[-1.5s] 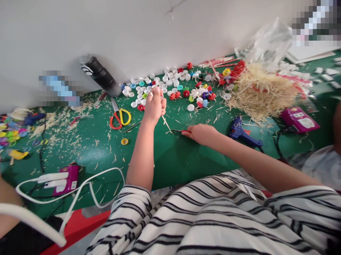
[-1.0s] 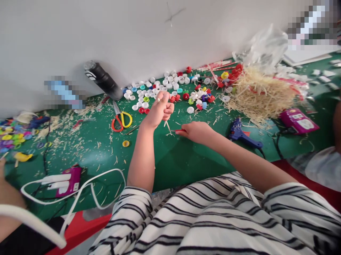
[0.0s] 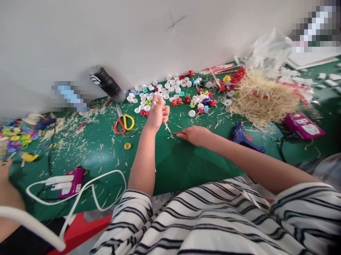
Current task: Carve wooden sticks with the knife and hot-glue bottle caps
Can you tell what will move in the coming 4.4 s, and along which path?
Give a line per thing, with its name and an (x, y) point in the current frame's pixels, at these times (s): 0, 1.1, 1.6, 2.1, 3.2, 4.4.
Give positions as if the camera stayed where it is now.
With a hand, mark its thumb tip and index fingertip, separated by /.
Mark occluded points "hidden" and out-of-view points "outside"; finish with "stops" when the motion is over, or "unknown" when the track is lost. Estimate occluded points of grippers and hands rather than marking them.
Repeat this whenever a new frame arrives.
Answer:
red-handled craft knife: (180, 135) (180, 133) (181, 135) (187, 136) stops
left hand: (163, 94)/(164, 99) (161, 91)/(164, 107) unknown
right hand: (175, 134)/(185, 138) (176, 134)/(185, 136) (178, 135)/(188, 137) (184, 137)/(193, 138) stops

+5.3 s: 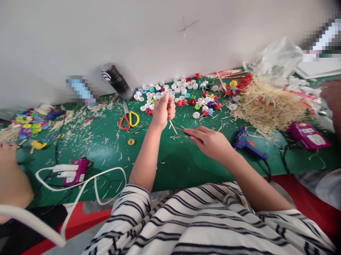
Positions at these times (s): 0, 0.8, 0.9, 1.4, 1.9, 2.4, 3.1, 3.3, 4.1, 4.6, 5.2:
red-handled craft knife: (190, 132) (179, 125) (179, 125) (184, 135) (180, 126) (183, 136) (180, 125) (181, 125) (183, 134) (182, 126) (182, 130)
left hand: (166, 89)/(169, 105) (163, 88)/(169, 105) (163, 88)/(168, 105) (165, 88)/(169, 105) (171, 88)/(172, 106) (165, 88)/(168, 105) (177, 94)/(178, 103) (176, 93)/(177, 104) (168, 90)/(168, 102) (174, 92)/(175, 102) (169, 91)/(170, 102)
right hand: (193, 137)/(185, 131) (193, 130)/(180, 124) (192, 131)/(180, 125) (195, 138)/(183, 133) (192, 133)/(179, 124) (192, 139)/(180, 131) (196, 130)/(180, 124) (193, 131)/(181, 124) (190, 139)/(182, 132) (195, 131)/(180, 125) (192, 137)/(182, 129)

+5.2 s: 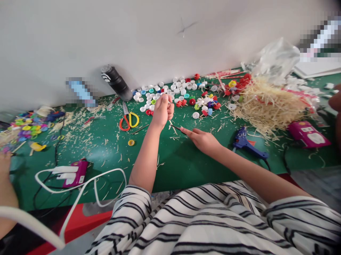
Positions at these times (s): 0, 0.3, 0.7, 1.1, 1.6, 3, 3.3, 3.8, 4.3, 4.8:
left hand: (168, 91)/(169, 102) (164, 91)/(165, 102) (165, 92)/(166, 101) (171, 98)/(170, 96) (174, 105)/(170, 100) (173, 106)/(170, 100) (171, 105)/(168, 100) (169, 99)/(168, 101) (166, 91)/(171, 101) (169, 96)/(170, 103)

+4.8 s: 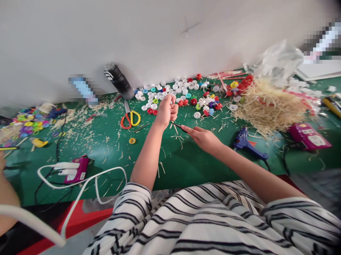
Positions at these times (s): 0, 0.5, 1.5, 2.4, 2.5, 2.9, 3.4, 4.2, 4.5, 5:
red-handled craft knife: (182, 127) (185, 135) (183, 131) (183, 126) (184, 134) (183, 134) (179, 127) (181, 130) (179, 125) (181, 133)
left hand: (171, 94)/(172, 102) (166, 90)/(171, 101) (161, 89)/(171, 101) (166, 88)/(175, 100) (162, 88)/(173, 99) (163, 88)/(175, 99) (159, 87)/(170, 101) (166, 88)/(175, 95) (165, 88)/(176, 97) (160, 88)/(172, 100)
right hand: (191, 134)/(182, 125) (191, 140)/(183, 133) (192, 138)/(184, 131) (192, 133)/(182, 125) (191, 137)/(182, 130) (190, 138)/(182, 131) (188, 133)/(178, 125) (191, 135)/(180, 128) (191, 132)/(179, 125) (190, 138)/(180, 131)

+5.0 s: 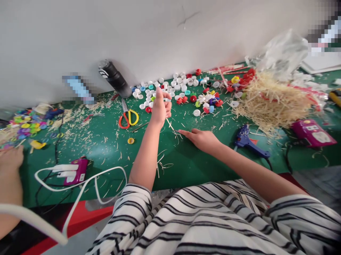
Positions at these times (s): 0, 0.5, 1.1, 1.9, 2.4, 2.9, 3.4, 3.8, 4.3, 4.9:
red-handled craft knife: (181, 132) (178, 125) (180, 130) (180, 132) (179, 131) (179, 131) (176, 124) (180, 135) (178, 126) (179, 133)
left hand: (157, 86)/(171, 98) (159, 86)/(172, 96) (154, 85)/(169, 95) (155, 85)/(170, 96) (158, 85)/(171, 98) (158, 85)/(168, 102) (161, 85)/(170, 99) (157, 85)/(167, 100) (163, 86)/(170, 101) (163, 86)/(168, 104)
right hand: (190, 137)/(180, 129) (189, 130)/(177, 122) (188, 136)/(179, 129) (188, 138)/(179, 129) (188, 138)/(178, 129) (188, 137)/(178, 129) (187, 134)/(177, 123) (188, 141)/(179, 132) (188, 133)/(178, 124) (188, 138)/(178, 130)

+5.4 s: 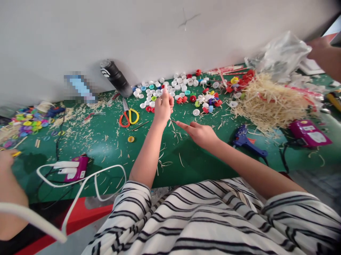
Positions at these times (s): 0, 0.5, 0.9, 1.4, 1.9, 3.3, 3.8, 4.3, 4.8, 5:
red-handled craft knife: (179, 124) (180, 126) (181, 129) (182, 134) (182, 133) (180, 135) (180, 128) (179, 131) (180, 135) (180, 131)
left hand: (166, 86)/(171, 105) (163, 85)/(169, 104) (160, 85)/(167, 103) (160, 84)/(166, 103) (161, 83)/(172, 101) (160, 83)/(169, 102) (162, 84)/(173, 102) (159, 84)/(170, 100) (166, 87)/(172, 100) (168, 90)/(172, 100)
right hand: (190, 130)/(178, 122) (189, 133)/(180, 124) (189, 136)/(181, 127) (190, 140)/(181, 132) (187, 138)/(181, 131) (189, 142)/(179, 134) (188, 135)/(179, 127) (186, 138)/(177, 129) (185, 139)/(177, 132) (188, 137)/(179, 129)

